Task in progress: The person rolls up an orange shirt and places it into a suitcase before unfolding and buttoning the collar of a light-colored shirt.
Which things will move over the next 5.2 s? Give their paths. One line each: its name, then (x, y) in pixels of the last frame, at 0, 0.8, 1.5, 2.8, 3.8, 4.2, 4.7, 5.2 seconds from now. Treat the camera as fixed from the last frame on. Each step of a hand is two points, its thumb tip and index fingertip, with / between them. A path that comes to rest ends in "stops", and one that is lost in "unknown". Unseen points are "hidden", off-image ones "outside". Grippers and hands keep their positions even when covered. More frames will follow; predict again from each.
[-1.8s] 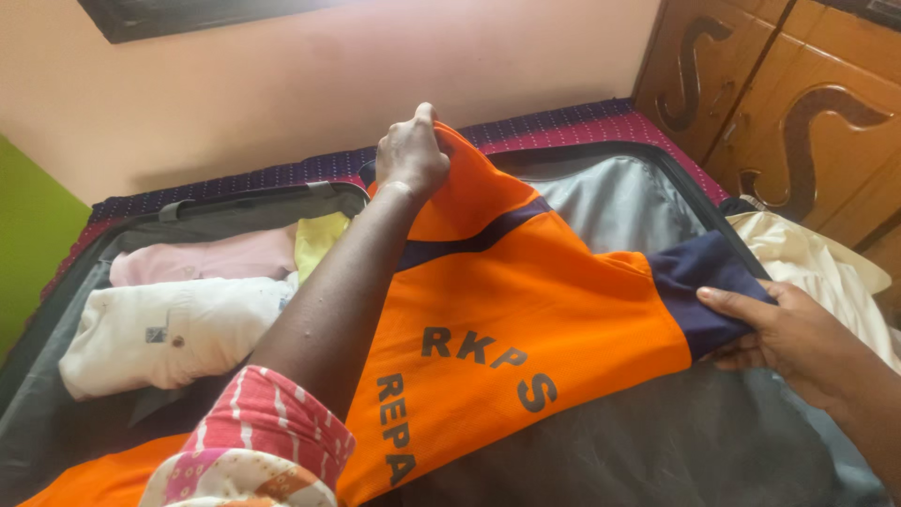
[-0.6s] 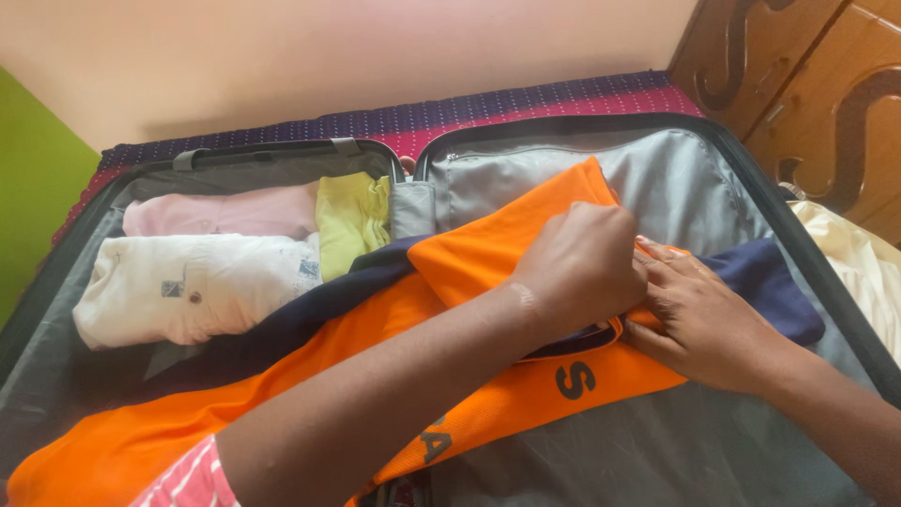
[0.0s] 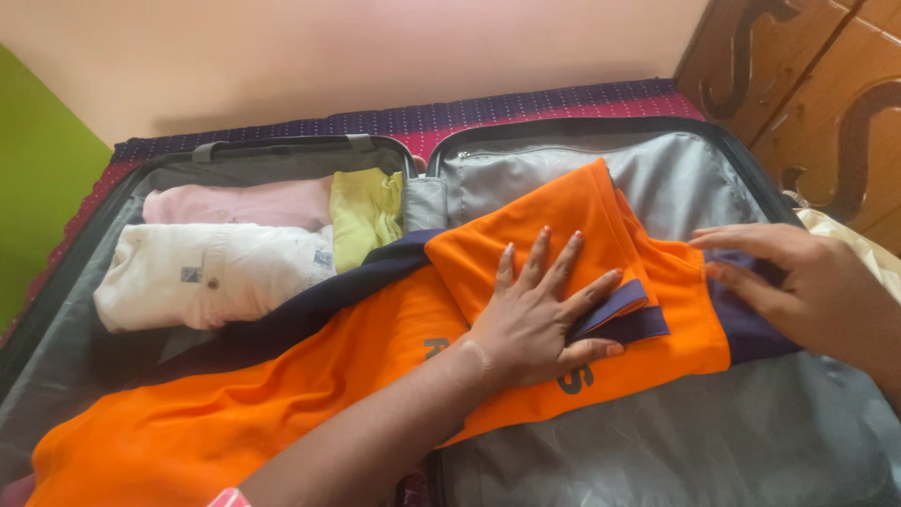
orange shirt with navy trim: (422, 338) (433, 342) (404, 355) (412, 342) (421, 343) (414, 340) (403, 324) (412, 326)
left hand: (622, 350)/(619, 265) (286, 299)/(290, 284) (291, 303)/(286, 286) (113, 329)/(119, 301) (147, 350)/(124, 374) (122, 309)/(99, 302) (33, 242)/(32, 228) (113, 293)/(110, 260)
right hand: (718, 275)/(708, 246) (602, 246)/(618, 193) (468, 250)/(478, 229) (500, 236)/(511, 217) (502, 240)/(515, 223) (498, 242)/(512, 220) (491, 241)/(503, 220) (498, 233)/(511, 215)

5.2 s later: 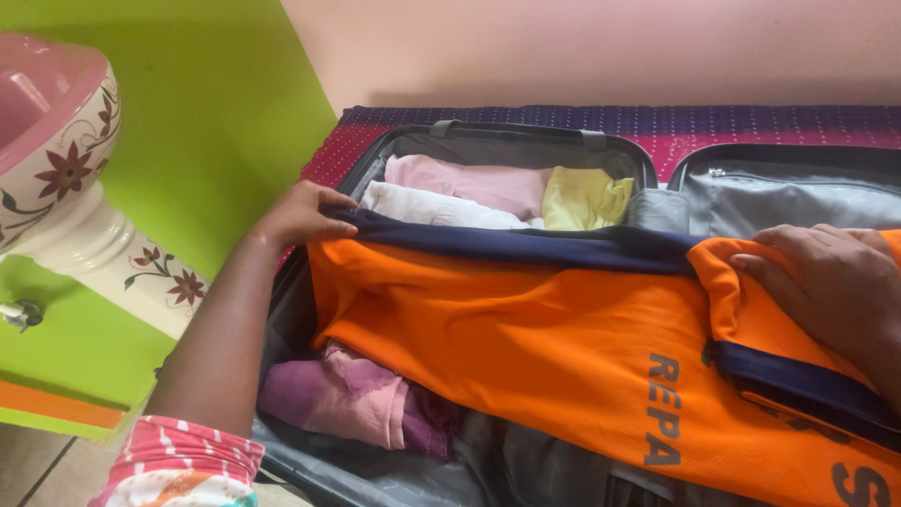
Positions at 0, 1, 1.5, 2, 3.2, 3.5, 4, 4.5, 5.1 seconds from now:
orange shirt with navy trim: (612, 338) (619, 328) (636, 332) (646, 341) (602, 334) (597, 325) (620, 330) (763, 365) (703, 368)
left hand: (353, 233)/(353, 204) (469, 246)/(469, 203) (555, 295)/(563, 231) outside outside/(849, 284) (884, 432)/outside outside outside outside/(888, 326)
right hand: (744, 262)/(761, 245) (741, 259)/(767, 243) (746, 262)/(767, 245) outside outside outside outside outside (872, 455)/outside

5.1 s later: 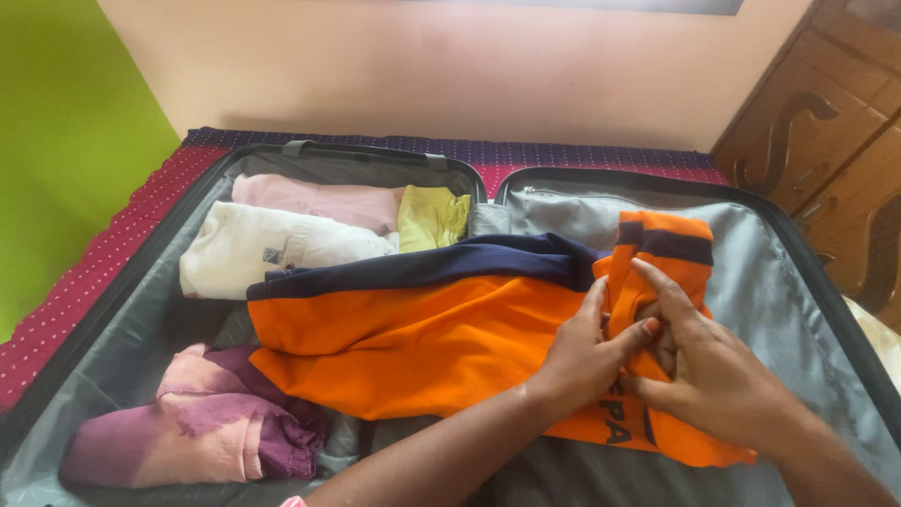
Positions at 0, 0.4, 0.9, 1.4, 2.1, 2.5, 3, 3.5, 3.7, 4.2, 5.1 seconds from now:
orange shirt with navy trim: (528, 338) (525, 338) (528, 338) (607, 346) (557, 344) (563, 350) (630, 351) (620, 337) (617, 332) (631, 329) (620, 336)
left hand: (651, 324)/(633, 287) (647, 328)/(655, 303) (654, 341)/(628, 245) (710, 385)/(693, 295) (684, 383)/(667, 303) (697, 332)/(678, 303) (577, 248)/(569, 248) (469, 221)/(450, 225) (463, 204)/(437, 204) (710, 328)/(686, 266) (744, 312)/(662, 278)
right hand: (635, 383)/(649, 271) (713, 289)/(726, 259) (678, 293)/(694, 251) (753, 328)/(779, 243) (730, 287)/(733, 268) (687, 322)/(684, 267) (740, 307)/(751, 268) (727, 304)/(739, 275) (724, 303)/(734, 275) (720, 304)/(739, 263) (770, 321)/(772, 261)

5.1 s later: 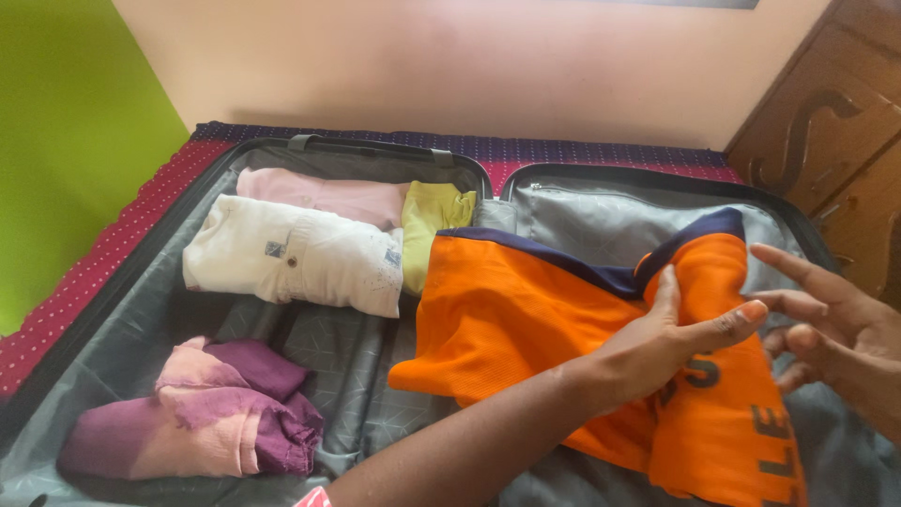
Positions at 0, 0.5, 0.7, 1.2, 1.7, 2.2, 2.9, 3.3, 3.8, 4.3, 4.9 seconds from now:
orange shirt with navy trim: (619, 338) (608, 339) (630, 354) (634, 356) (662, 358) (588, 340) (623, 358) (617, 361) (613, 345) (448, 198) (431, 226)
left hand: (747, 314)/(663, 279) (677, 343)/(645, 268) (702, 353)/(676, 280) (711, 381)/(671, 285) (695, 364)/(686, 304) (610, 304)/(564, 286) (618, 293)/(596, 261) (609, 293)/(578, 269) (598, 279)/(586, 238) (358, 149)/(409, 144) (421, 231)/(371, 204)
right hand: (774, 324)/(777, 262) (728, 301)/(712, 293) (735, 280)/(702, 286) (705, 290)/(716, 274) (760, 268)/(759, 248) (690, 289)/(663, 247) (684, 294)/(683, 301) (672, 293)/(688, 278) (656, 261)/(644, 248) (501, 144)/(497, 98) (447, 173)/(468, 144)

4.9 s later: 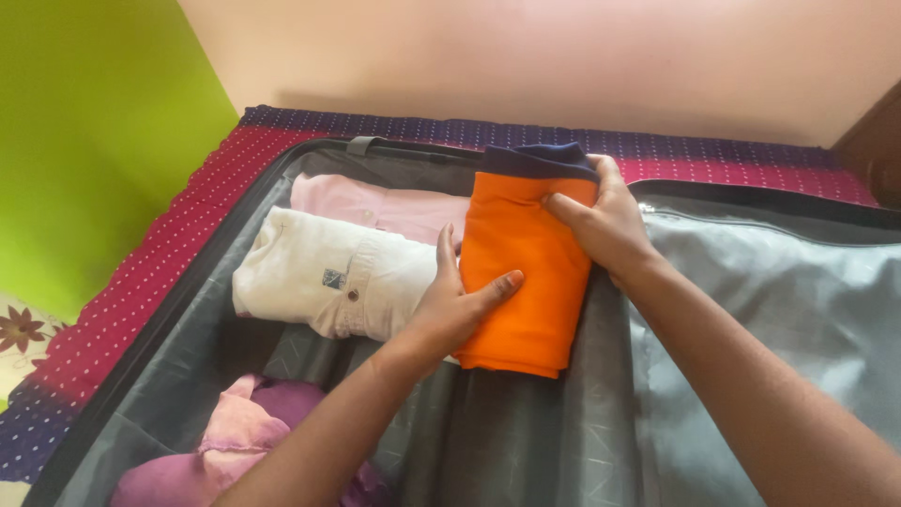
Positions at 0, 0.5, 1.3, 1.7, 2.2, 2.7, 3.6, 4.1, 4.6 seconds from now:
orange shirt with navy trim: (527, 265) (521, 265) (515, 274) (513, 273) (516, 273) (510, 273) (487, 255) stops
left hand: (517, 273)/(448, 226) (522, 277)/(445, 215) (525, 360)/(510, 267) (516, 396)/(503, 265) (511, 393)/(500, 269) (511, 383)/(493, 269) (639, 342)/(623, 251) (836, 380)/(786, 294) (796, 383)/(780, 300)
right hand: (547, 196)/(572, 158) (517, 207)/(526, 168) (504, 245)/(536, 188) (497, 249)/(530, 188) (512, 246)/(527, 197) (650, 310)/(659, 259) (702, 361)/(736, 291) (706, 363)/(727, 284) (761, 374)/(773, 305)

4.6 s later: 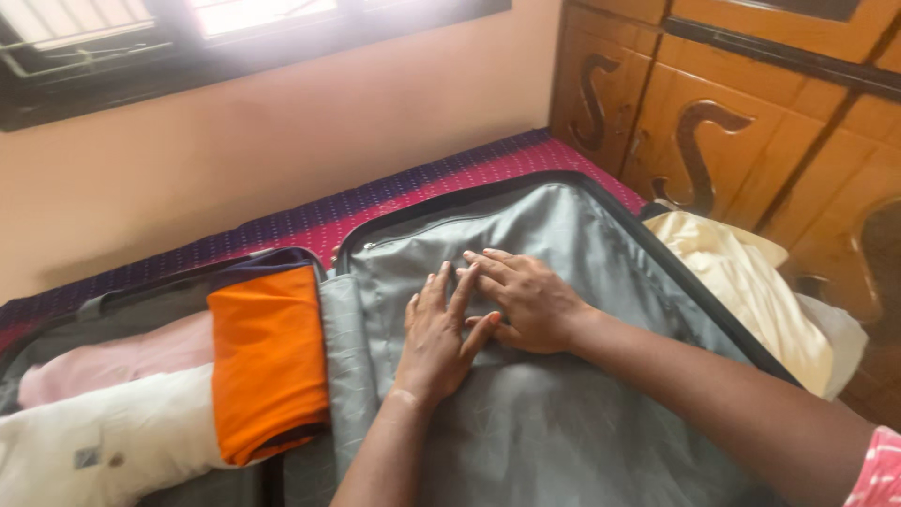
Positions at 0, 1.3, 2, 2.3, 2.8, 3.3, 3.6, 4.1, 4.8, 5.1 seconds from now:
cream button-up shirt: (735, 286) (735, 286) (735, 286) (766, 275) (791, 279) outside outside (658, 454) (535, 451) (493, 459)
left hand: (497, 319)/(468, 266) (489, 329)/(474, 278) (485, 327)/(472, 276) (483, 330)/(470, 281) (489, 330)/(470, 282) (483, 325)/(465, 280) (476, 338)/(455, 291) (371, 305)/(446, 292) (317, 355)/(290, 302) (256, 304)/(223, 269)
right hand: (482, 323)/(467, 271) (733, 294)/(751, 282) (711, 353)/(766, 304) (736, 353)/(760, 325) (795, 309)/(804, 296) outside outside (499, 314)/(492, 266) (499, 444)/(494, 401) (552, 324)/(553, 263)

